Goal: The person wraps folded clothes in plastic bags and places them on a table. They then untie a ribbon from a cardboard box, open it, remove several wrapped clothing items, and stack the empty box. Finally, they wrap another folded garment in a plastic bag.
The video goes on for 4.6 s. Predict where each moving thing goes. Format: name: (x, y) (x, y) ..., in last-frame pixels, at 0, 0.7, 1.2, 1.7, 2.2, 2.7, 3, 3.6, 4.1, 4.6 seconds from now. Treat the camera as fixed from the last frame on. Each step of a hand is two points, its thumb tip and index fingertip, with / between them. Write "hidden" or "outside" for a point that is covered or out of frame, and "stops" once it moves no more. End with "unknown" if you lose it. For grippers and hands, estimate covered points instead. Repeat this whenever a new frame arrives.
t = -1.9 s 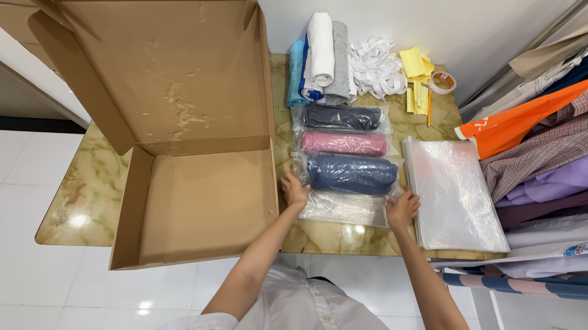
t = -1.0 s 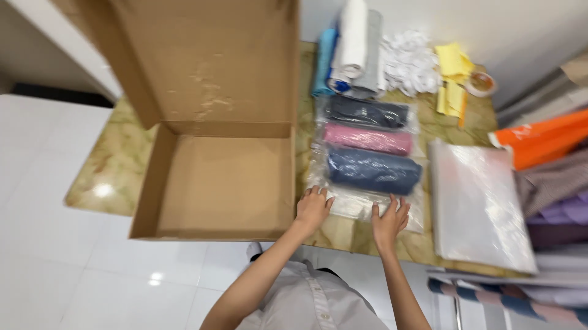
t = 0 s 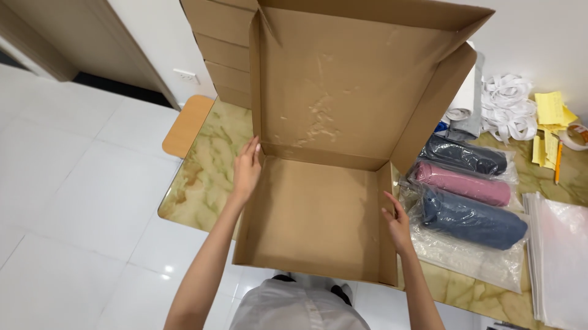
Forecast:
brown cardboard box with hinged lid: (323, 179) (323, 195) (315, 231) (317, 238) (314, 246) (314, 235) (315, 232) (314, 227) (324, 216) outside
left hand: (257, 148)/(258, 135) (248, 172)/(256, 172) (233, 231)/(238, 217) (245, 256)/(233, 252) (243, 270)/(233, 272) (244, 265)/(235, 269) (244, 259)/(238, 264) (241, 259)/(243, 261) (232, 252)/(238, 244) (78, 3)/(141, 6)
right hand: (384, 211)/(386, 191) (435, 194)/(410, 181) (409, 262)/(410, 239) (383, 280)/(391, 273) (382, 284)/(388, 283) (379, 278)/(391, 274) (312, 287)/(316, 256) (328, 281)/(326, 264) (375, 271)/(386, 263) (450, 82)/(476, 70)

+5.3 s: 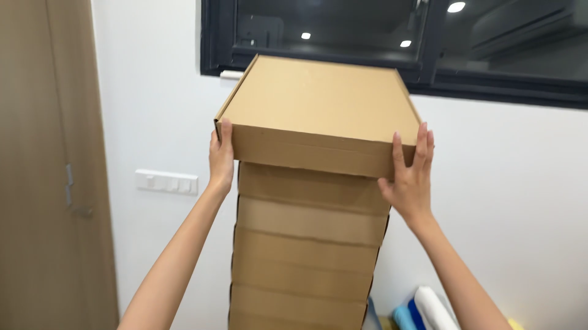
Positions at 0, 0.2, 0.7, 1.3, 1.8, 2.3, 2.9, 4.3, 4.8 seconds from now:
brown cardboard box with hinged lid: (322, 119) (324, 118) (326, 115) (334, 119) hidden hidden hidden hidden hidden
left hand: (228, 116)/(227, 123) (238, 111)/(236, 114) (251, 117)/(244, 117) (328, 193)/(332, 180) outside outside outside outside outside
right hand: (387, 175)/(395, 133) (384, 158)/(387, 120) (372, 153)/(383, 127) (437, 216)/(438, 205) outside outside outside outside outside

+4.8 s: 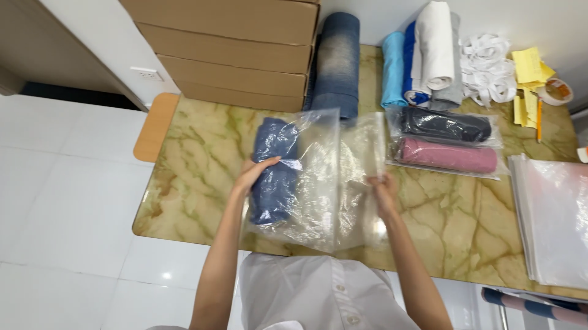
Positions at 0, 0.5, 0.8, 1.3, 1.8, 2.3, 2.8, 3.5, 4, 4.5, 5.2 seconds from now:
rolled dark blue jeans: (275, 171) (242, 165) stops
clear plastic zip bag: (317, 182) (297, 180) (299, 176) (294, 177) (295, 170) (292, 171) (291, 176) (286, 166) (280, 178) (279, 180) (292, 174)
left hand: (287, 155)/(271, 154) (323, 159)/(315, 157) (349, 160)/(346, 171) (344, 149)/(346, 156) (362, 176)/(350, 171) (354, 185)/(351, 189) (337, 181)/(334, 188) (301, 172)/(299, 177) (338, 159)/(331, 159) (337, 165)/(334, 167) (286, 143)/(294, 150)
right hand: (366, 175)/(373, 171) (359, 162)/(363, 165) (345, 174)/(343, 163) (359, 220)/(361, 214) (355, 178)/(359, 196) (351, 174)/(357, 194) (342, 166)/(346, 174) (382, 122)/(378, 129) (334, 153)/(335, 159) (331, 154)/(332, 163) (370, 166)/(376, 163)

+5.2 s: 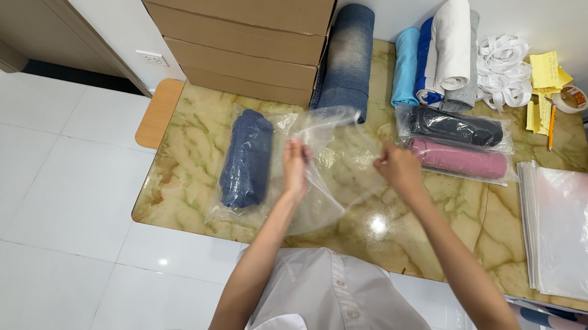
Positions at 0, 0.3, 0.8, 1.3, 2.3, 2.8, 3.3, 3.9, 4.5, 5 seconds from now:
rolled dark blue jeans: (246, 159) (246, 159) (246, 159) (252, 153) (419, 195) (469, 176) (384, 121) (402, 49) (400, 56) (421, 55)
clear plastic zip bag: (299, 170) (303, 168) (313, 172) (314, 178) (315, 178) (305, 178) stops
left hand: (295, 138)/(302, 145) (323, 140)/(332, 149) (272, 136)/(278, 133) (228, 152)/(235, 148) (257, 165)/(243, 156) (328, 155)/(318, 139) (393, 128)/(362, 121) (375, 66)/(361, 70) (359, 84)/(362, 84) (414, 58)/(397, 40)
right hand: (378, 166)/(385, 163) (326, 189)/(324, 181) (296, 161)/(288, 157) (252, 165)/(266, 161) (422, 204)/(428, 190) (452, 192)/(489, 186) (386, 140)/(398, 125) (399, 88)/(412, 80) (409, 83)/(415, 78) (427, 121)/(435, 111)

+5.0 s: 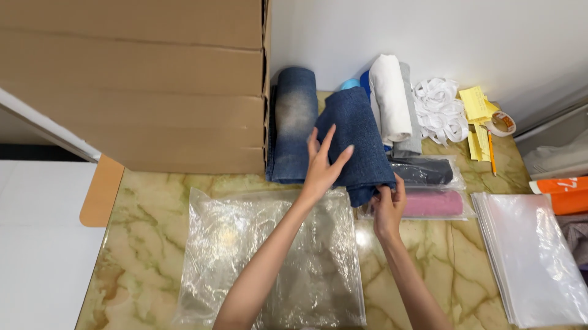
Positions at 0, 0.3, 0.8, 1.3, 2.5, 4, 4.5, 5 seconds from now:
rolled dark blue jeans: (358, 142) (345, 165) (346, 142) (335, 106) (336, 120) stops
clear plastic zip bag: (271, 259) (271, 259) (271, 259) (271, 259) (277, 254) (283, 252) (281, 254) (275, 251)
left hand: (352, 147)/(334, 124) (340, 151)/(333, 154) (336, 134)/(334, 143) (290, 142)/(297, 140) (270, 219)/(263, 203) (209, 234)/(197, 221) (234, 275)/(223, 266) (237, 278)/(223, 261)
right hand: (380, 187)/(385, 176) (369, 202)/(374, 190) (355, 155)/(359, 154) (333, 125)/(340, 133) (320, 226)/(326, 210) (330, 242)/(336, 222) (337, 241)/(338, 223) (256, 312)/(248, 292)

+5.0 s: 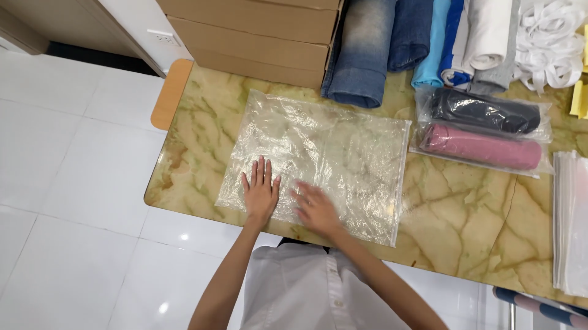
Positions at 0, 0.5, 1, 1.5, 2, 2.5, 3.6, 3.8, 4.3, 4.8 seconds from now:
clear plastic zip bag: (317, 165) (320, 168) (322, 170) (357, 180) (363, 178) (364, 171) (357, 172) stops
left hand: (280, 177)/(269, 162) (246, 173)/(235, 159) (238, 157)/(220, 148) (377, 186)/(372, 191) (371, 176)/(375, 162) (356, 163)/(358, 146) (340, 130)/(338, 114) (346, 131)/(345, 114) (349, 180)/(347, 161) (344, 201)/(341, 180)
right hand: (292, 209)/(287, 191) (368, 205)/(371, 190) (374, 196)/(378, 182) (398, 181)/(381, 179) (401, 172)/(399, 176) (385, 164)/(395, 151) (367, 130)/(389, 120) (369, 138)/(381, 122) (353, 178)/(359, 161) (356, 205)/(360, 187)

